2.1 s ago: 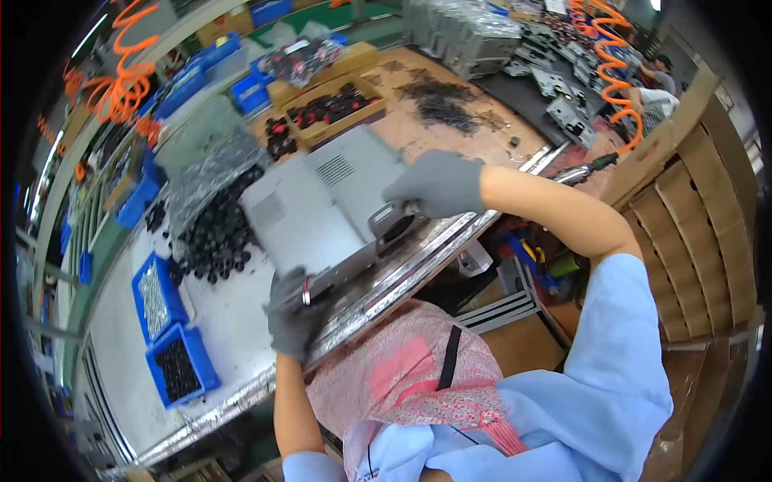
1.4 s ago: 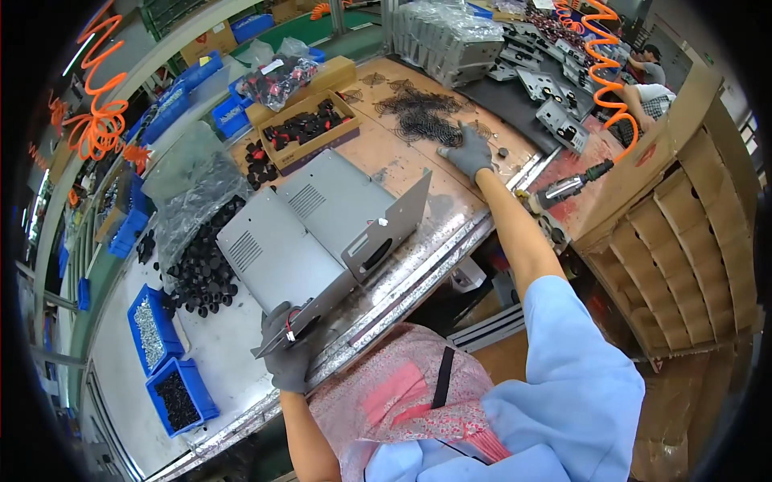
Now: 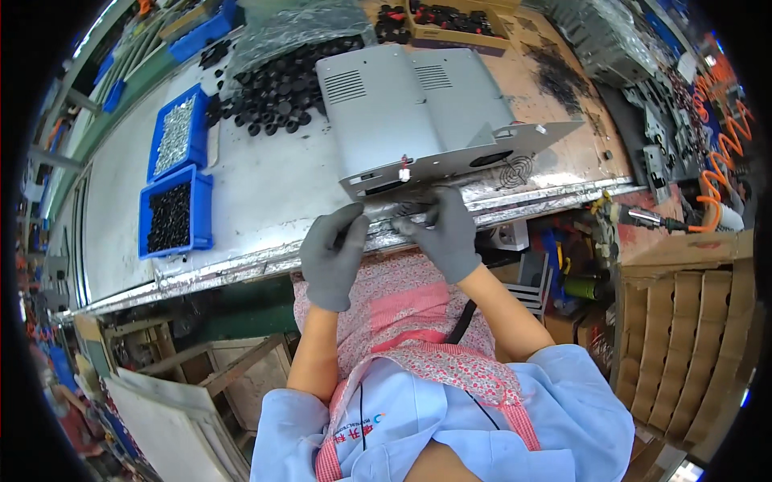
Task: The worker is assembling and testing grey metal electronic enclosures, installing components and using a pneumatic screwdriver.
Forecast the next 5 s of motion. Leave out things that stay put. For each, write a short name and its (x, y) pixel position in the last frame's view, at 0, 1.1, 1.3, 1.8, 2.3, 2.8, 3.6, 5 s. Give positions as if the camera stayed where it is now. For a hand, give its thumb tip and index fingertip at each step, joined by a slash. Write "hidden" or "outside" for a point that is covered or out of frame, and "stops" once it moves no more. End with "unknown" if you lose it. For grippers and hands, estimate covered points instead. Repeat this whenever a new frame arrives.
pneumatic screwdriver: (643, 218) (628, 213) (627, 211) (628, 223) (480, 282) (394, 287) (412, 288) (455, 256)
round wire fan guard: (410, 214) (390, 200) (390, 200) (390, 200) (390, 200) (390, 200) (390, 200) (363, 208)
handful of black screws: hidden hidden hidden (164, 206) (165, 215) (199, 240) (341, 241) hidden
left hand: (360, 221)/(354, 209) (201, 226)/(198, 188) (202, 216)/(198, 200) (145, 194)/(159, 184) (145, 201)/(150, 187) (175, 228)/(192, 216) (340, 223)/(348, 223) (343, 197)/(344, 194)
right hand: (398, 221)/(428, 193) (632, 204)/(639, 200) (626, 221)/(635, 206) (640, 242)/(644, 219) (502, 311)/(492, 257) (415, 316)/(404, 278) (423, 316)/(420, 274) (458, 286)/(465, 248)

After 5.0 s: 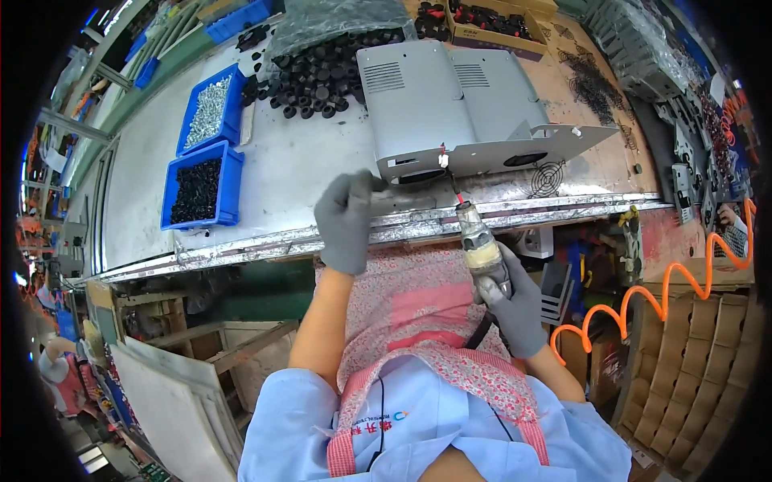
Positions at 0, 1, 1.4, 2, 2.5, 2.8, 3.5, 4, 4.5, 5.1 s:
grey metal enclosure panel with fan: (416, 111) (416, 132) (414, 128) (414, 119) (417, 115) (410, 120) stops
pneumatic screwdriver: (482, 253) (500, 271) (495, 265) (481, 263) (480, 258) (482, 264) (451, 288) (438, 282) (424, 285) (422, 289)
round wire fan guard: (396, 195) hidden hidden (424, 191) stops
handful of black screws: hidden hidden hidden hidden hidden (360, 148) (366, 229) stops
left hand: (376, 183)/(377, 181) (438, 172)/(441, 173) (438, 167)/(439, 168) (424, 162)/(429, 157) (418, 160)/(430, 153) (357, 130)/(375, 126) (349, 198)/(375, 194) (350, 211)/(372, 199) (342, 199)/(367, 193) (346, 210)/(365, 193)
right hand: (483, 284)/(492, 246) (497, 295)/(510, 257) (493, 290)/(509, 250) (499, 271)/(493, 236) (494, 269)/(489, 234) (495, 272)/(492, 236) (460, 312)/(460, 257) (446, 308)/(447, 255) (432, 311)/(433, 260) (437, 307)/(428, 265)

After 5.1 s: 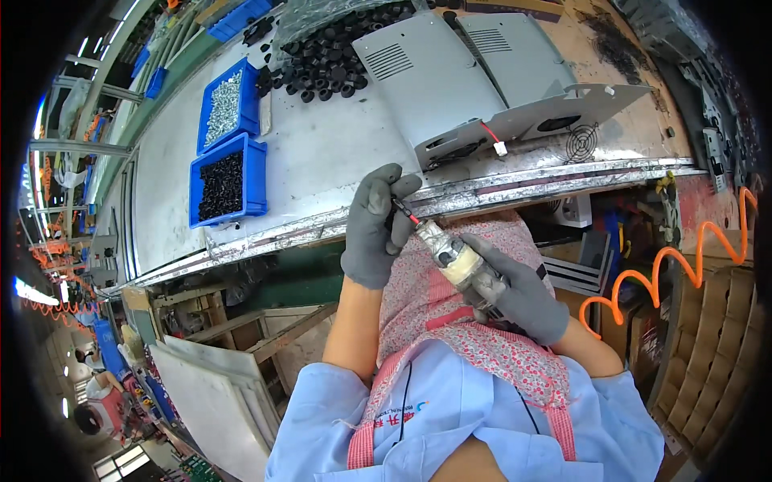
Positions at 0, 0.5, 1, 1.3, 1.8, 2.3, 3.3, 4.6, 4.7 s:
pneumatic screwdriver: (461, 265) (460, 267) (478, 268) (489, 270) (497, 264) (502, 258) (506, 264) (452, 204) (450, 204)
round wire fan guard: (456, 161) (456, 161) (445, 169) (439, 173) (445, 162) (447, 158) (447, 158) hidden hidden
left hand: (375, 188)/(394, 169) (381, 193)/(397, 169) (439, 178)/(424, 138) (437, 194)/(451, 146) (433, 193)/(440, 139) (439, 180)/(431, 141) (429, 175)/(436, 140) (426, 195)/(433, 147) (426, 197)/(430, 150)
right hand: (476, 284)/(466, 239) (478, 288)/(467, 238) (488, 297)/(486, 236) (496, 299)/(498, 240) (507, 288)/(512, 229) (510, 285)/(516, 225) (513, 294)/(519, 235) (476, 242)/(467, 160) (475, 242)/(466, 162)

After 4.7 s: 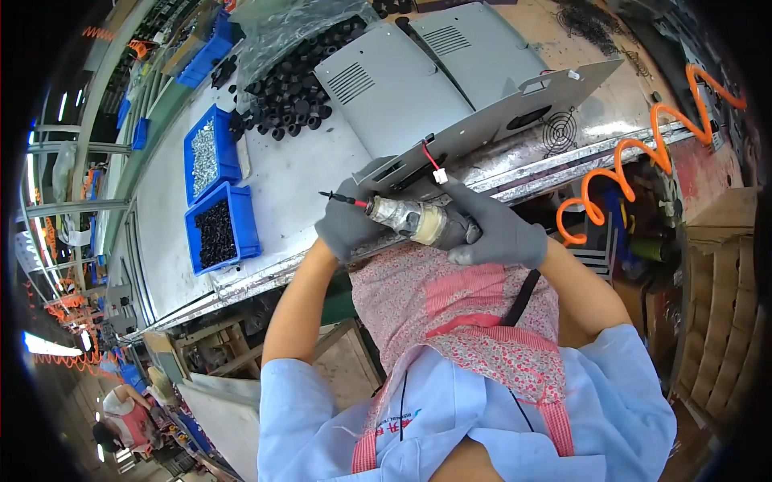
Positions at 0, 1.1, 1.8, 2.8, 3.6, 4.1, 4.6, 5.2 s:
pneumatic screwdriver: (428, 223) (429, 221) (438, 220) (449, 221) (457, 225) (467, 254) (456, 255) (471, 258)
left hand: (406, 218)/(401, 170) (383, 209)/(383, 196) (389, 206)/(376, 188) (384, 210)/(382, 195) (391, 206)/(383, 195) (411, 211)/(425, 154) (415, 197)/(415, 148) (414, 192)/(407, 155)
right hand: (458, 259)/(440, 176) (459, 256)/(443, 173) (463, 251)/(451, 167) (477, 252)/(457, 164) (488, 255)/(460, 169) (494, 288)/(470, 200) (480, 288)/(459, 202) (479, 295)/(474, 229)

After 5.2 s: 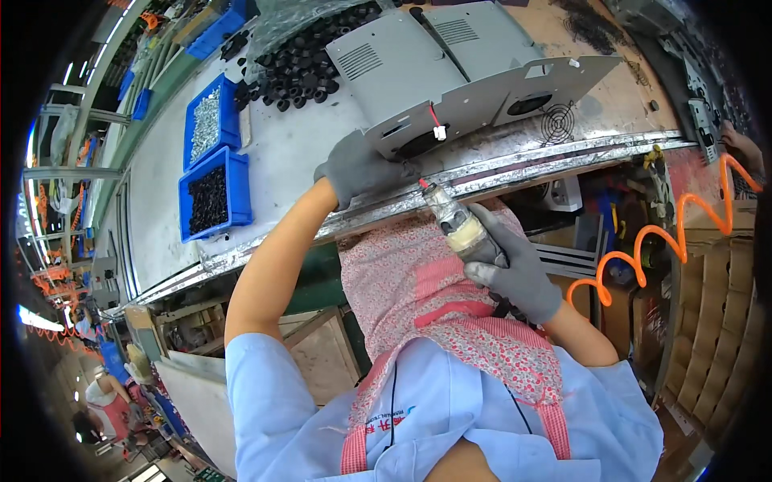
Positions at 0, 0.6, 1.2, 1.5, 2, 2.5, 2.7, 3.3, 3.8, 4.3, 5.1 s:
pneumatic screwdriver: (466, 235) (455, 237) (462, 248) (444, 248) (442, 245) (440, 248) (444, 252) (462, 234) (446, 234) (445, 247) (439, 246)
handful of black screws: hidden hidden (340, 182) (354, 198) (372, 205) (374, 205) (378, 204) hidden hidden (357, 180) (371, 202)
left hand: (413, 168)/(409, 134) (416, 168)/(407, 139) (347, 151)/(361, 152) (331, 178)/(356, 169) (351, 181)/(369, 179) (348, 183)/(370, 179) (359, 187)/(380, 178) (370, 146)/(384, 156) (373, 142)/(393, 154) (337, 164)/(361, 153) (354, 176)/(378, 177)
right hand: (472, 272)/(471, 207) (471, 253)/(456, 218) (469, 277)/(468, 219) (452, 281)/(452, 221) (449, 280)/(450, 218) (455, 277)/(445, 227) (458, 277)/(444, 232) (469, 261)/(469, 217) (451, 254)/(454, 216) (450, 274)/(454, 223) (446, 277)/(447, 225)

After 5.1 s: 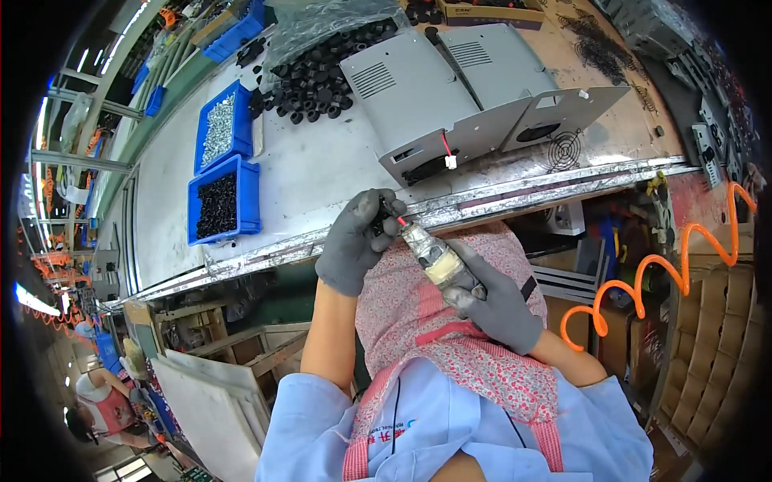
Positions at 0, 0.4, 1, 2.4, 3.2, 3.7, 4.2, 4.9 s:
grey metal enclosure panel with fan: (411, 106) (411, 106) (411, 106) (414, 104) (409, 103) (409, 101) (409, 100) (372, 89)
pneumatic screwdriver: (444, 266) (447, 269) (451, 269) (499, 240) (497, 238) (500, 235) (504, 229) (501, 253)
round wire fan guard: (425, 170) (425, 170) (425, 170) (429, 165) (431, 164) (433, 162) (437, 159) (345, 153)
left hand: (366, 194)/(388, 196) (368, 194)/(393, 193) (378, 201)/(399, 195) (425, 188)/(419, 163) (427, 185)/(423, 160) (424, 185)/(421, 160) (431, 184)/(423, 159) (335, 177)/(340, 167)
right hand: (449, 297)/(453, 246) (451, 300)/(454, 248) (459, 299)/(460, 245) (508, 260)/(507, 220) (540, 239)/(495, 241) (515, 243)/(506, 220) (546, 231)/(503, 238) (507, 277)/(505, 232)

